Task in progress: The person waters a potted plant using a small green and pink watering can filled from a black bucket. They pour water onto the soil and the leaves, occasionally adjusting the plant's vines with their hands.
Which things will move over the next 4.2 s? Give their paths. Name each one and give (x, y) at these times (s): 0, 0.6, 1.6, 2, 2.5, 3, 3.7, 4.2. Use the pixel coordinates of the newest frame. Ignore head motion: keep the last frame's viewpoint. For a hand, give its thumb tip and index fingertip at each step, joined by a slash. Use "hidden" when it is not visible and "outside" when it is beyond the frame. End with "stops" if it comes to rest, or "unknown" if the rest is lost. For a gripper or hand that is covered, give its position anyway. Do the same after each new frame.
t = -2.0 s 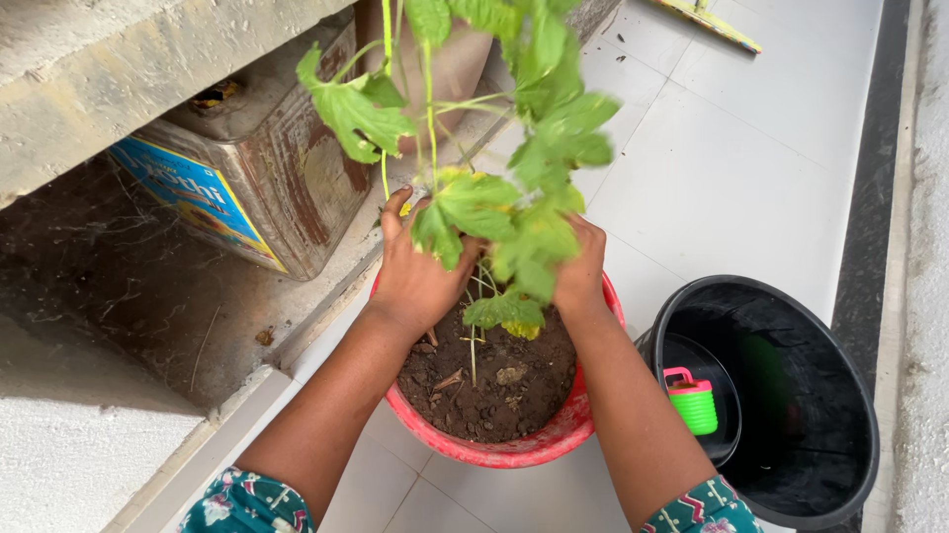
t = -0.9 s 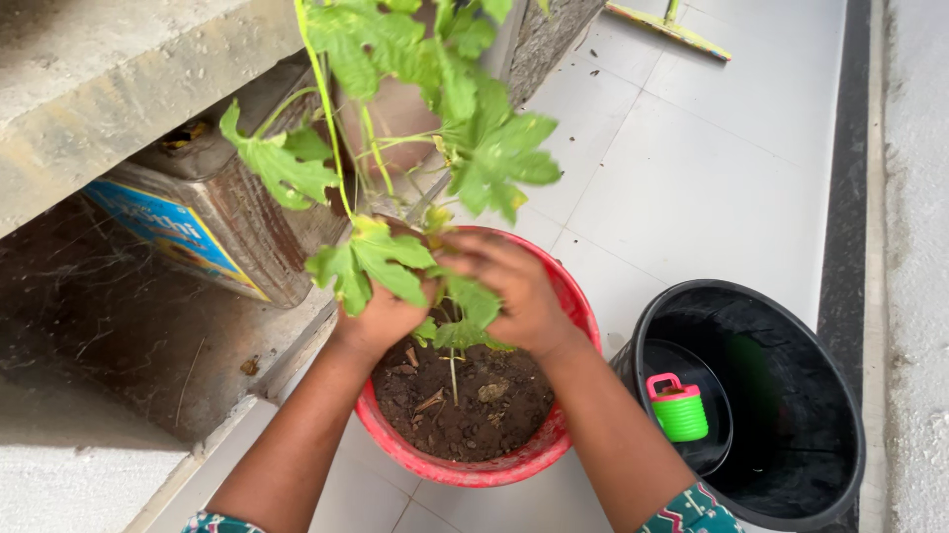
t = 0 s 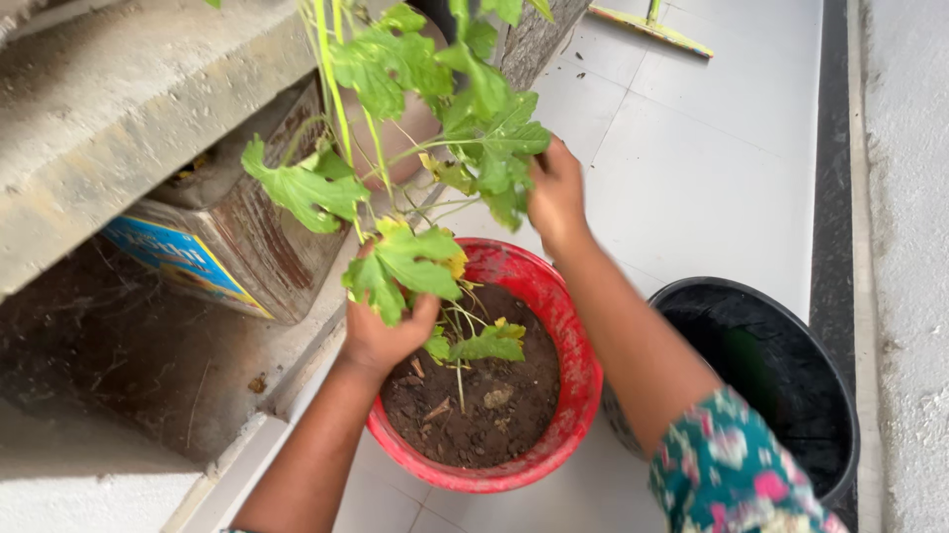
leafy green vine plant: (423, 192) (432, 187) (447, 218) (445, 214) (435, 209) (439, 210) (435, 214) (424, 222)
clump of withered leaves: hidden hidden (500, 324) (529, 286) hidden hidden hidden hidden
left hand: (429, 292)/(402, 245) (437, 292)/(413, 251) (452, 313)/(463, 303) (437, 322)/(460, 295) (425, 296)/(407, 269) (421, 270)/(410, 267) (428, 276)/(416, 279) (428, 278)/(416, 283)
right hand: (513, 164)/(506, 152) (499, 183)/(490, 170) (495, 338)/(501, 341) (521, 302)/(520, 291) (611, 280)/(641, 251) (575, 302)/(578, 287) (503, 335)/(494, 318) (477, 353)/(449, 332)

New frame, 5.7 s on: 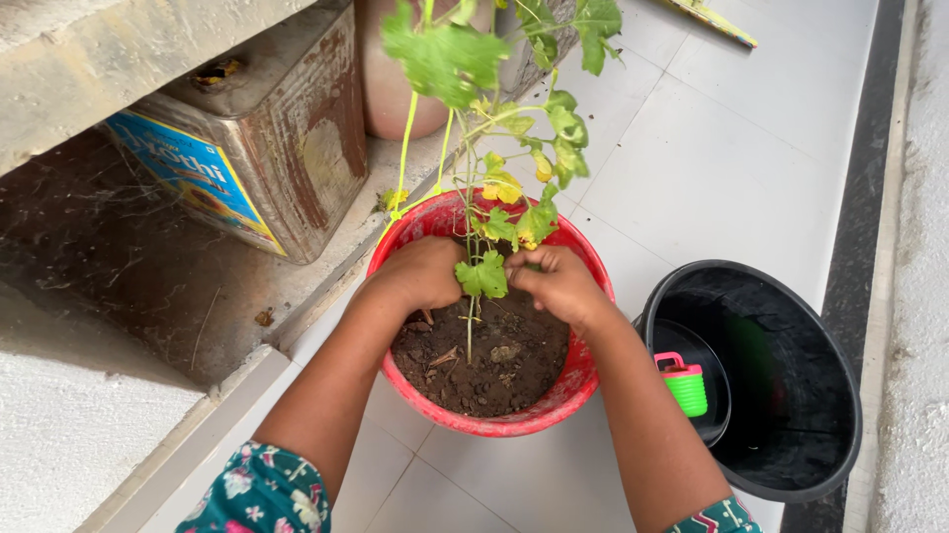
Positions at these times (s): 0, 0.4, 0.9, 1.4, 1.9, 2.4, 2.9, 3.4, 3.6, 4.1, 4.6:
green and pink watering can: (684, 389) (684, 389) (684, 389) (684, 389) (684, 389) (684, 389) (684, 389) (684, 389) (684, 389) (672, 408) (702, 369)
left hand: (448, 292)/(459, 278) (453, 275)/(455, 269) (444, 274)/(446, 269) (421, 224)/(407, 223) (508, 277)/(494, 267) (326, 234)/(302, 224) (459, 275)/(491, 272) (607, 418)/(635, 398) (642, 436)/(667, 412) (667, 438)/(678, 399) (658, 434)/(673, 411)
right hand: (509, 275)/(504, 272) (519, 253)/(514, 249) (549, 247)/(563, 250) (584, 219)/(579, 220) (504, 290)/(519, 276) (548, 250)/(556, 236) (665, 252)/(647, 251) (708, 345)/(704, 334) (681, 382)/(679, 343) (638, 403)/(650, 375) (659, 381)/(685, 337)

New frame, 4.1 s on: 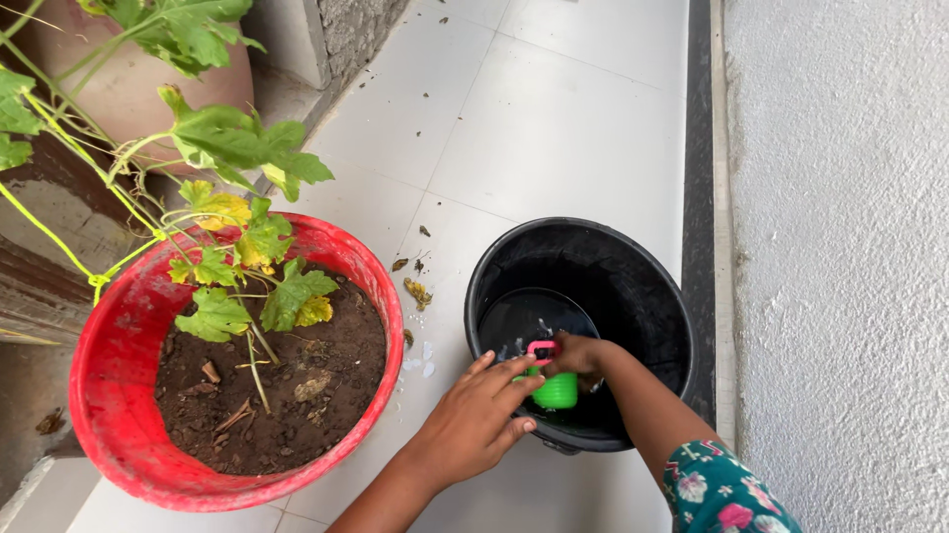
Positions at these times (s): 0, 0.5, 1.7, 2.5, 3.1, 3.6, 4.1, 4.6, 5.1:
green and pink watering can: (553, 382) (559, 338) (100, 309) (25, 316) outside hidden hidden hidden outside
left hand: (532, 422)/(538, 378) (497, 430)/(509, 401) (278, 290)/(282, 309) (231, 280)/(241, 273) (185, 275)/(198, 278) (187, 277)/(198, 279) (198, 274)/(209, 277) (199, 272)/(212, 274) (202, 273)/(217, 274)
right hand: (542, 378)/(555, 344) (554, 351)/(569, 301) (373, 272)/(415, 142) (337, 251)/(404, 125) (384, 253)/(470, 143) (371, 316)/(408, 141) (371, 312)/(399, 143) (301, 283)/(335, 156) (321, 279)/(364, 158)

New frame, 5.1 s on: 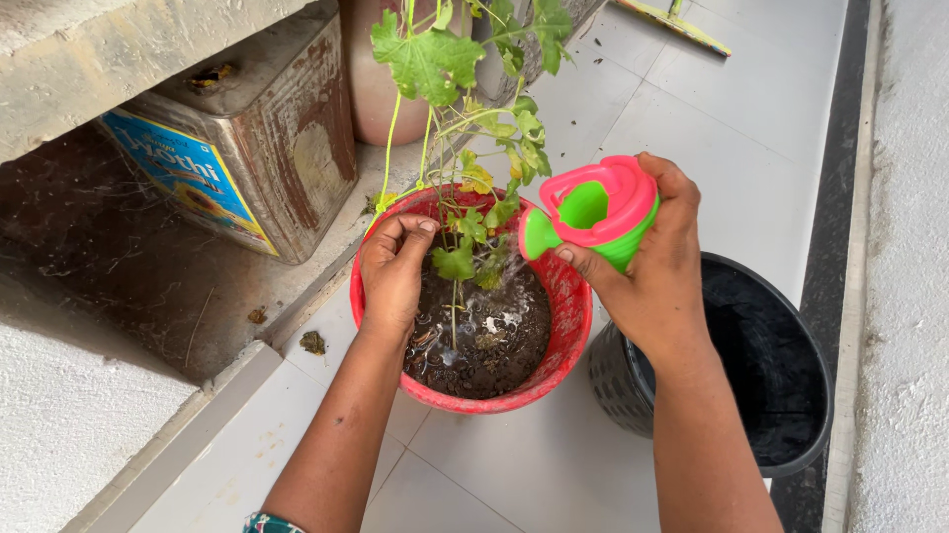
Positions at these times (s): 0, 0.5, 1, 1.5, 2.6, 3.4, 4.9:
green and pink watering can: (605, 215) (620, 241) (612, 249) (599, 248) (650, 375) (638, 404) (662, 457)
black bucket: (718, 366) (718, 366) (718, 366) (718, 366) (718, 366) (725, 401) (724, 447)
left hand: (427, 222)/(434, 226) (431, 224)/(437, 227) (442, 231)/(447, 231) (468, 253)/(461, 248) (523, 312)/(522, 304) (654, 408)/(621, 313) (605, 423)/(620, 361)
right hand: (560, 247)/(648, 161) (574, 274)/(656, 187) (569, 290)/(632, 196) (580, 255)/(625, 195) (639, 404)/(617, 368) (628, 408)/(647, 382) (655, 452)/(650, 416)

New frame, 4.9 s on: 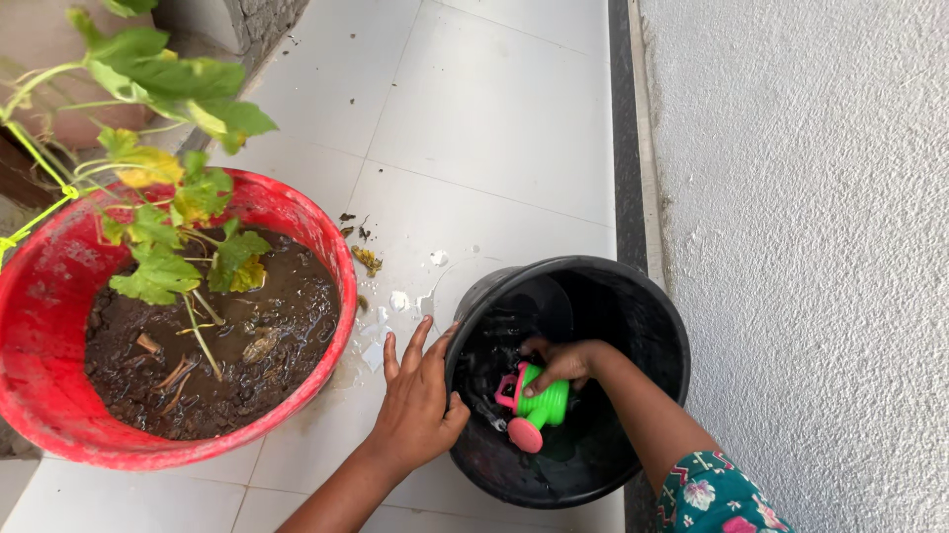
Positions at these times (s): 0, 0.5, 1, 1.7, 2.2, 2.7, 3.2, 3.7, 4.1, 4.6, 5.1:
green and pink watering can: (540, 397) (521, 373) (511, 374) (519, 275) (553, 241) (458, 195) (335, 230) (359, 215) (336, 214) (266, 239) (294, 225)
black bucket: (566, 381) (561, 365) (559, 368) (509, 312) (512, 327) stops
left hand: (452, 399)/(447, 330) (457, 389)/(447, 320) (455, 394)/(441, 326) (435, 355)/(388, 308) (488, 398)/(466, 324) outside/(30, 265) (72, 228)/(129, 216) (84, 227)/(152, 218) (104, 229)/(152, 210) (102, 230)/(156, 213) (48, 229)/(120, 206)
right hand: (530, 396)/(525, 359) (526, 380)/(537, 352) (492, 370)/(521, 339) (501, 296)/(536, 244) (549, 245)/(583, 208) (460, 201)/(497, 130) (297, 253)/(365, 166) (327, 241)/(390, 162) (297, 235)/(367, 166) (230, 275)/(292, 175) (250, 253)/(316, 165)

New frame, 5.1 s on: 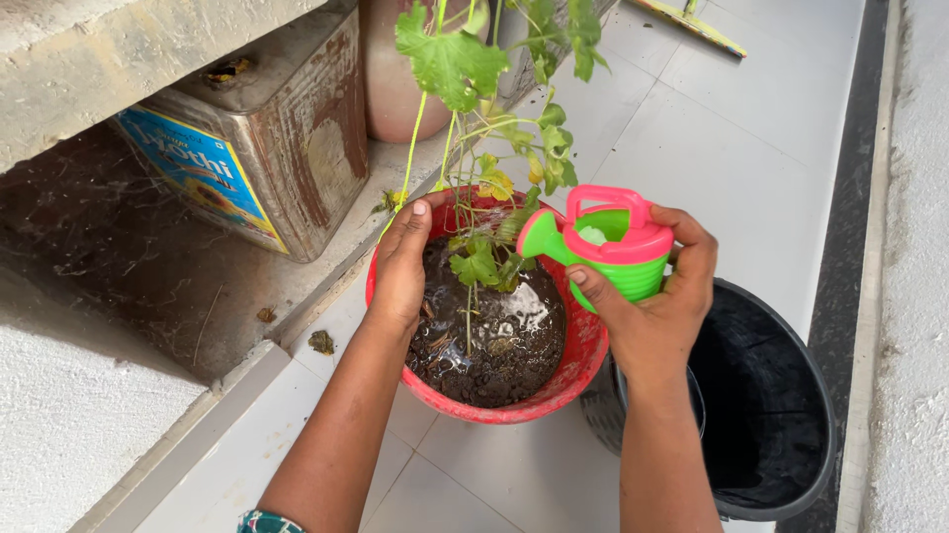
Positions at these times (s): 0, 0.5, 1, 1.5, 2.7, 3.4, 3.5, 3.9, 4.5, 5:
green and pink watering can: (617, 255) (651, 257) (629, 258) (616, 258) (664, 275) (656, 276) (653, 278) (603, 298) (659, 256) (708, 334)
left hand: (421, 203)/(451, 197) (419, 203)/(444, 196) (420, 203)/(445, 197) (425, 205)/(449, 198) (439, 210)/(457, 216) (441, 212)/(460, 217) (441, 212)/(460, 217) (444, 213)/(462, 219) (408, 224)/(425, 221) (412, 209)/(425, 246)
right hand: (572, 265)/(655, 215) (604, 274)/(694, 218) (581, 277)/(670, 209) (568, 280)/(654, 209) (627, 308)/(712, 224) (622, 311)/(699, 225) (619, 310)/(695, 221) (563, 346)/(609, 241) (676, 249)/(711, 209) (695, 339)/(707, 286)

